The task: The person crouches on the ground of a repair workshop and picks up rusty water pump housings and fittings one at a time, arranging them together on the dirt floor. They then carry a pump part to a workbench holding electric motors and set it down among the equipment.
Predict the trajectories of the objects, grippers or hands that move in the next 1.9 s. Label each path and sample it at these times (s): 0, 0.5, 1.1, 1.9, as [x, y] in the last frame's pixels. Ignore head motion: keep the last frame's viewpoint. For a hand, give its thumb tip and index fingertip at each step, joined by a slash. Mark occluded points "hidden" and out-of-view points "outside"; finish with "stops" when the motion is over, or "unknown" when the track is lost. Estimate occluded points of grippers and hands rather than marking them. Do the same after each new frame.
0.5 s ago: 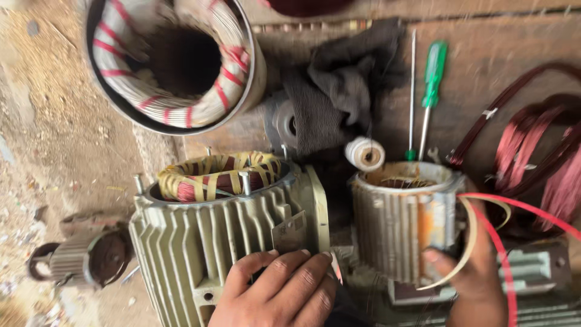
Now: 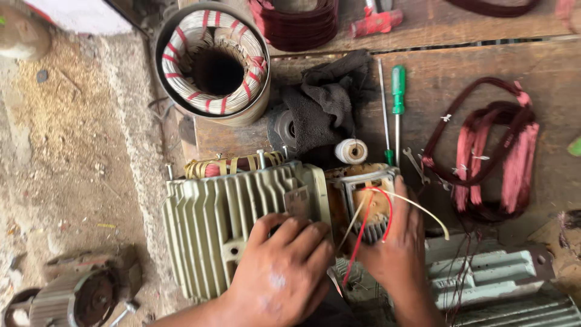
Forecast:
left hand: [325, 283]/[326, 245] [313, 263]/[308, 244] [309, 315]/[316, 306] outside
right hand: [345, 233]/[404, 180] [343, 221]/[395, 174] [334, 317]/[369, 299] outside

